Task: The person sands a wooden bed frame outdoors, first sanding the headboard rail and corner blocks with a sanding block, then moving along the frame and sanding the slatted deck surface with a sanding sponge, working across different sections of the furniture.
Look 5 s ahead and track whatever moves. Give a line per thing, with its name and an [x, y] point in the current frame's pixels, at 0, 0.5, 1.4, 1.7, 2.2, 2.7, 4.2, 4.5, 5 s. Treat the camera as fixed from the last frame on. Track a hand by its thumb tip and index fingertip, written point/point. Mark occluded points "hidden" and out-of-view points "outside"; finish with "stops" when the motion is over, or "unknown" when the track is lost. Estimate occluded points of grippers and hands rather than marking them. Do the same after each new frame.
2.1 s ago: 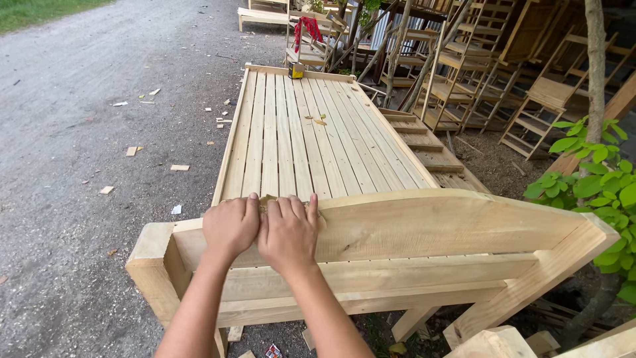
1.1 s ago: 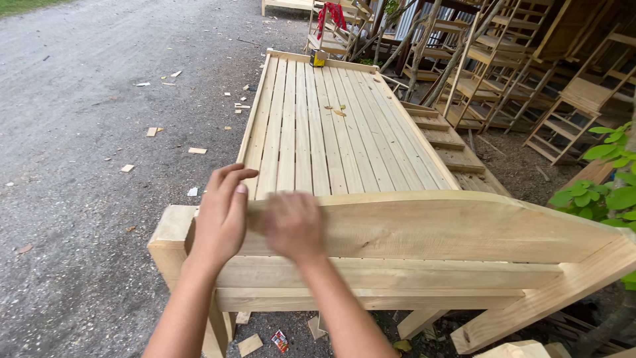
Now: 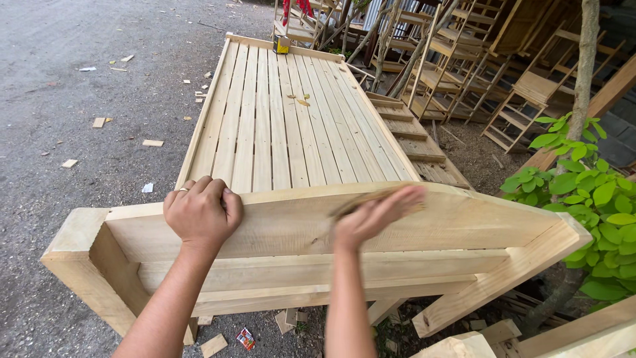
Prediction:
worn tan sandpaper sheet: [370, 201] [396, 211] [216, 226] [350, 211] [222, 206] [229, 201] [138, 234] [115, 247] [113, 245]
left hand: [223, 191]/[222, 200] [218, 193]/[219, 201] [185, 191]/[193, 171] [125, 189]/[125, 167] [98, 183]/[104, 157] [115, 179]/[114, 157] [138, 191]/[130, 200] [150, 206]/[120, 183] [149, 204]/[121, 180]
right hand: [370, 202]/[406, 191] [395, 209]/[430, 210] [176, 243]/[169, 216] [333, 212]/[365, 192] [156, 209]/[161, 189] [183, 231]/[167, 190] [194, 184]/[207, 196] [191, 185]/[202, 197] [186, 186]/[199, 198]

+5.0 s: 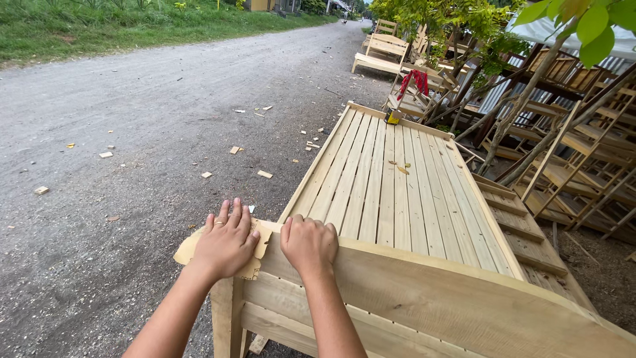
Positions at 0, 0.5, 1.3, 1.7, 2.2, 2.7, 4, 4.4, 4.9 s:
worn tan sandpaper sheet: [224, 249] [224, 247] [243, 231] [252, 220] [251, 220] [250, 218] [252, 215] [231, 230] [252, 219]
left hand: [260, 224]/[246, 198] [260, 221]/[244, 197] [265, 211]/[250, 187] [259, 203]/[247, 180] [260, 205]/[249, 183] [255, 204]/[246, 180] [267, 203]/[252, 176] [267, 212]/[253, 185] [265, 204]/[249, 178]

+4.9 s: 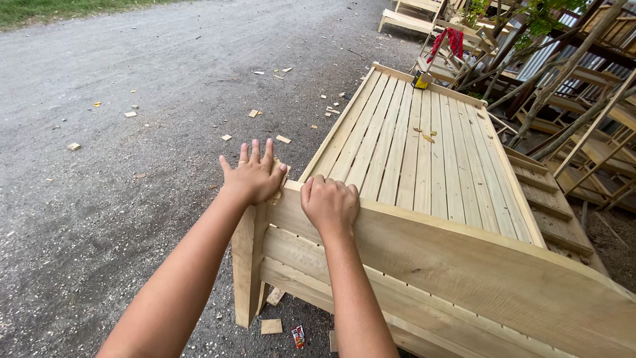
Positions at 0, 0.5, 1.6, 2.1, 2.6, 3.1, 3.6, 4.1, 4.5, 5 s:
worn tan sandpaper sheet: [272, 181] [275, 187] [269, 186] [274, 174] [265, 175] [261, 181] [265, 184] [263, 186] [262, 183] [260, 190]
left hand: [285, 167]/[270, 140] [288, 166]/[278, 141] [285, 205]/[263, 183] [289, 189]/[272, 168] [290, 185]/[272, 168] [290, 194]/[272, 171] [270, 205]/[272, 176] [272, 208]/[269, 177] [273, 205]/[268, 175] [270, 209]/[264, 178]
right hand: [313, 178]/[316, 192] [314, 179]/[319, 192] [321, 176]/[325, 191] [322, 174]/[325, 190] [324, 172]/[327, 188] [327, 171]/[328, 190] [327, 173]/[330, 190] [325, 175]/[329, 191] stops

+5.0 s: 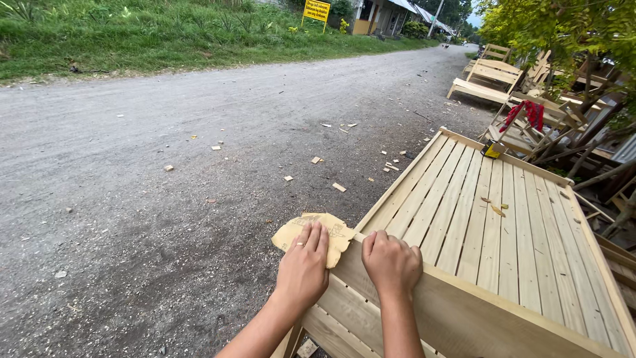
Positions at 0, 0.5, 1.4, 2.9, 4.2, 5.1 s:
worn tan sandpaper sheet: [315, 234] [310, 234] [313, 228] [326, 222] outside [460, 296]
left hand: [320, 255]/[321, 223] [315, 257]/[318, 226] [322, 251]/[322, 222] [342, 238]/[344, 229] [416, 265]/[417, 271] [421, 267]/[417, 269]
right hand: [377, 232]/[379, 248] [374, 232]/[375, 247] [370, 233]/[372, 247] [370, 246]/[376, 211] outside [445, 308]/[453, 294]

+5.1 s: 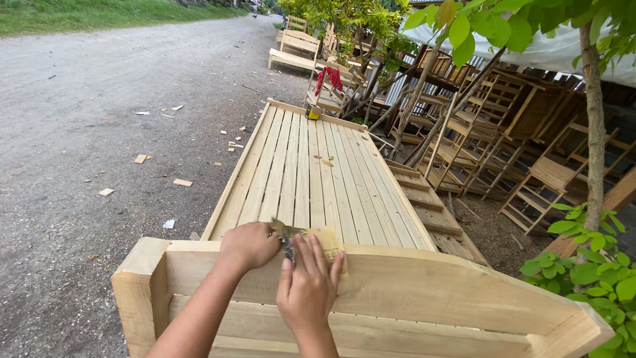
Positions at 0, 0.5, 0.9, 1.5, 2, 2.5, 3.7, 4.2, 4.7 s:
worn tan sandpaper sheet: [310, 246] [373, 247] [452, 261] [442, 254] [400, 250] [333, 248] [361, 247] [307, 245] [354, 246]
right hand: [302, 261]/[306, 246] [358, 263]/[362, 253] [430, 265]/[434, 260] [419, 255]/[419, 252] [375, 256]/[376, 248] [320, 270]/[324, 253] [343, 255]/[345, 247] [294, 267]/[300, 250] [341, 257]/[344, 247]

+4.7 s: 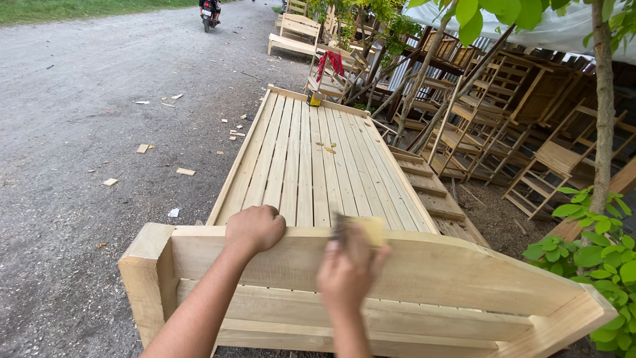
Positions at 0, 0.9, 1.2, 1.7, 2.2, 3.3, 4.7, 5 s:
worn tan sandpaper sheet: [358, 231] [419, 233] [357, 230] [417, 234] [455, 241] [345, 228] [416, 230] [368, 231]
right hand: [345, 242]/[348, 232] [397, 236]/[397, 232] [343, 241]/[345, 233] [392, 234]/[392, 235] [434, 237]/[434, 236] [334, 245]/[336, 236] [392, 237]/[394, 230] [350, 239]/[352, 230]

